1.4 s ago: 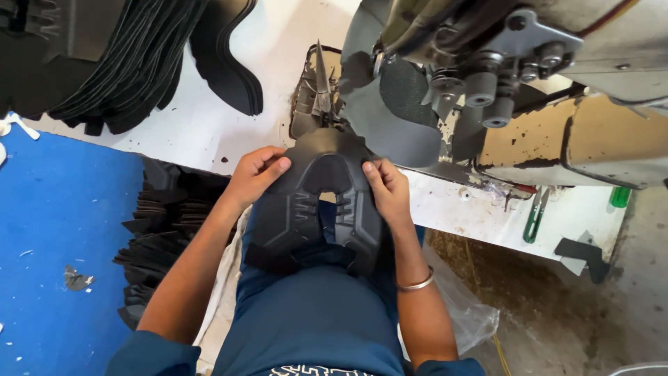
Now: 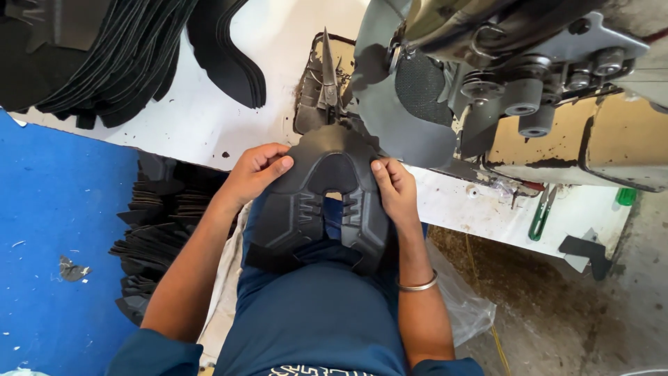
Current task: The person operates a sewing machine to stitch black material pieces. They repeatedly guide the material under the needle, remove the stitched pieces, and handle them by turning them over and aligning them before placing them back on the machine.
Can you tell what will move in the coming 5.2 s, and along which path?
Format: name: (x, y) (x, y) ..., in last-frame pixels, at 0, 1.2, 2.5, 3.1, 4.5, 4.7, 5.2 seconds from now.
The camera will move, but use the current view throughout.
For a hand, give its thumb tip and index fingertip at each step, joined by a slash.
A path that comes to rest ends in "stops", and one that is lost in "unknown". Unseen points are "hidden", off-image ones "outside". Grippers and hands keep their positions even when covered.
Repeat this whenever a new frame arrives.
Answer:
black shoe upper with toe cap: (324, 196) (258, 176) hidden hidden hidden hidden hidden
black shoe upper with toe cap: (402, 89) (402, 89) (418, 56) (405, 61) (417, 60) (416, 57) (411, 61)
left hand: (289, 162)/(296, 159) (221, 229)/(211, 187) (392, 89)/(405, 60) (389, 83)/(402, 51) (393, 99)/(406, 67) (389, 98)/(402, 64) (381, 111)/(398, 72)
right hand: (376, 165)/(372, 171) (385, 177)/(380, 173) (451, 102)/(455, 93) (437, 134)/(443, 121) (421, 97)/(429, 65) (421, 91)/(433, 70) (424, 93)/(426, 93)

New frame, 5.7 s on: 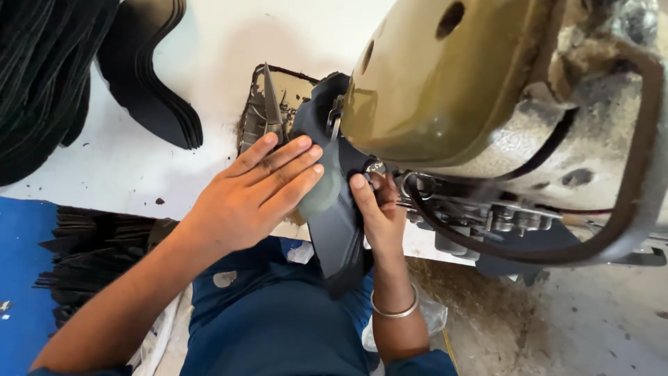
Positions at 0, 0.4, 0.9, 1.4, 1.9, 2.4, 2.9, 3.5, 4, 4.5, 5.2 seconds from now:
black shoe upper with toe cap: (336, 183) (329, 185) (326, 166) (325, 165) (330, 152) (336, 111) (325, 79) (309, 49) (300, 29) (305, 35) (305, 35)
curved black toe cap piece: hidden hidden hidden hidden hidden hidden hidden hidden hidden (80, 92) (125, 80)
left hand: (295, 192)/(316, 168) (282, 183)/(300, 166) (286, 185)/(299, 166) (282, 163)/(303, 148) (285, 145)/(308, 134) (292, 148)/(308, 127) (300, 67)/(303, 61) (304, 75)/(312, 91) (299, 58)/(304, 73) (231, 111)/(233, 90) (168, 109)/(83, 79)
right hand: (357, 182)/(373, 191) (357, 181)/(362, 159) (353, 188)/(366, 174) (349, 182)/(370, 157) (359, 160)/(367, 149) (372, 130)/(375, 113) (328, 195)/(342, 160) (348, 168)/(340, 144) (590, 239)/(610, 240) (438, 229)/(460, 217) (244, 220)/(247, 191)

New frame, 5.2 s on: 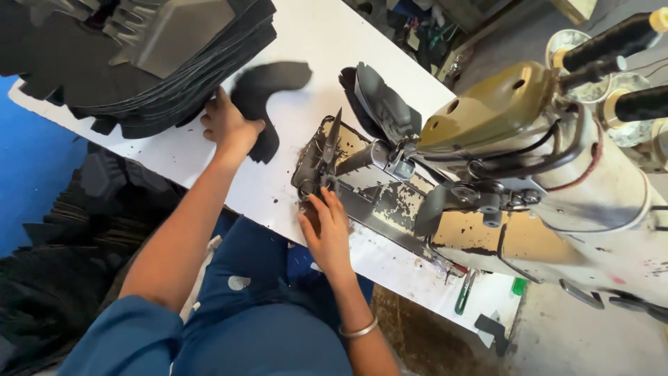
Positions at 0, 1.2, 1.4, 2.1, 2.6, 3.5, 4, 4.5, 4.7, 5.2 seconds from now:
black embossed shoe upper: (120, 37) (172, 43) (174, 45) (318, 226) (326, 226) (327, 227) (327, 229) (327, 241) stops
curved black toe cap piece: (256, 96) (357, 276) (371, 277) (400, 290) (290, 279) (285, 277) (284, 284) (297, 307) (295, 308) (288, 304)
left hand: (262, 125)/(217, 86) (105, 28)/(47, 1) (119, 34)/(95, 13) (277, 245)/(281, 240) (272, 248)/(285, 245) (279, 252)/(290, 244) (277, 253)/(288, 246) (275, 254)/(285, 252) (273, 255)/(282, 252) (276, 273)/(287, 264)
right hand: (301, 217)/(313, 196) (356, 275)/(362, 267) (371, 276)/(380, 268) (402, 293)/(413, 283) (294, 284)/(303, 247) (286, 282)/(299, 246) (294, 301)/(306, 262) (312, 334)/(322, 312) (315, 331)/(324, 313) (340, 309)/(349, 285)

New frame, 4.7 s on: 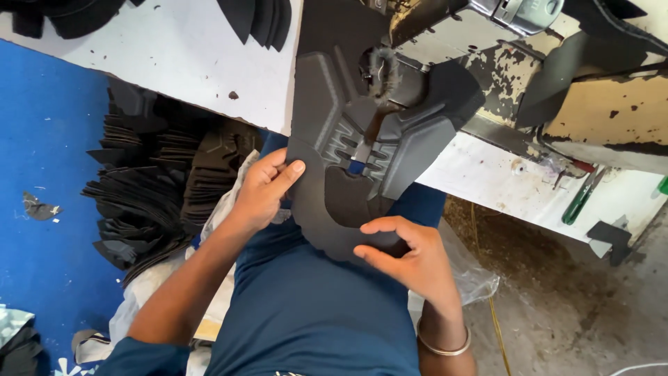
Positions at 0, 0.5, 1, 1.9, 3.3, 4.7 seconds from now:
black embossed shoe upper: (365, 141) (368, 137) (445, 176) (520, 106) (501, 30) outside
curved black toe cap piece: (328, 235) (316, 230) (338, 239) (372, 138) (399, 38) (463, 52)
left hand: (299, 165)/(311, 160) (302, 190)/(315, 177) (344, 239)/(358, 216) (451, 87)/(485, 55) outside (488, 15)/outside
right hand: (359, 253)/(368, 231) (390, 225)/(400, 195) (370, 241)/(386, 201) (482, 134)/(489, 117) (553, 12)/(549, 5) outside

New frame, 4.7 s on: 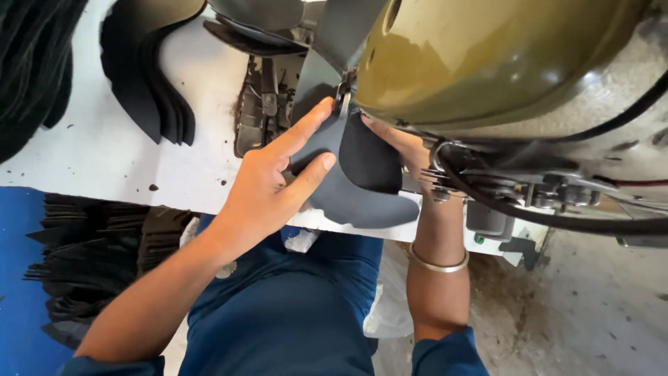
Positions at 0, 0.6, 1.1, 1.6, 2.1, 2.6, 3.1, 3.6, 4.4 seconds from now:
black shoe upper with toe cap: (261, 23) (261, 23) outside (146, 11) (63, 127) outside outside outside outside
black embossed shoe upper: (360, 115) (361, 102) (352, 56) stops
curved black toe cap piece: (329, 178) (334, 177) (336, 158) stops
large metal scissors: (269, 104) (269, 104) (275, 102) (303, 127) (302, 159) (267, 129) stops
left hand: (330, 162)/(327, 105) (338, 141)/(333, 87) outside (166, 72)/(140, 72) (108, 212)/(90, 214) outside outside outside/(223, 375) outside/(156, 375)
right hand: (369, 114)/(385, 80) (453, 185)/(472, 177) (252, 159)/(284, 139) (261, 181)/(270, 167) (282, 185)/(302, 174) outside outside/(297, 352) (289, 334)/(307, 326) (244, 302)/(249, 288)

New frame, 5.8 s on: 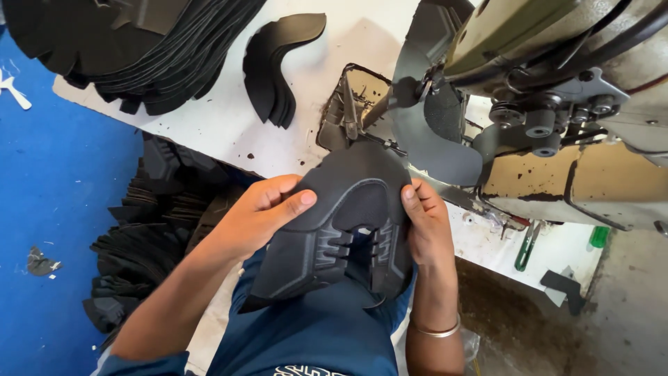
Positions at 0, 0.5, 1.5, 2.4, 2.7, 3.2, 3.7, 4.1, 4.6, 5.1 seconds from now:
black shoe upper with toe cap: (339, 225) (344, 216) (337, 203) (342, 224) (320, 197) hidden hidden hidden hidden hidden
black embossed shoe upper: (438, 78) (438, 78) (438, 78) (438, 78) (438, 78) (444, 97) (446, 81) (444, 83) (443, 90) (447, 92)
curved black toe cap piece: (417, 141) (417, 141) (417, 141) (417, 141) (417, 141) (414, 153) (487, 82) (483, 71) (484, 72) (474, 71)
left hand: (309, 195)/(325, 199) (299, 178)/(313, 180) (311, 172)/(318, 176) (337, 187)/(343, 190) (307, 188)/(308, 140) (383, 137)/(406, 105) (432, 127)/(443, 111) (427, 124)/(440, 106) (430, 127)/(438, 108) (420, 126)/(433, 108)
right hand: (410, 189)/(396, 184) (413, 205)/(404, 204) (390, 190)/(385, 194) (388, 212)/(381, 209) (395, 213)/(402, 202) (475, 192)/(486, 187) (478, 171)/(483, 164) (468, 181)/(466, 172) (478, 165)/(467, 154) (477, 147)/(460, 132)

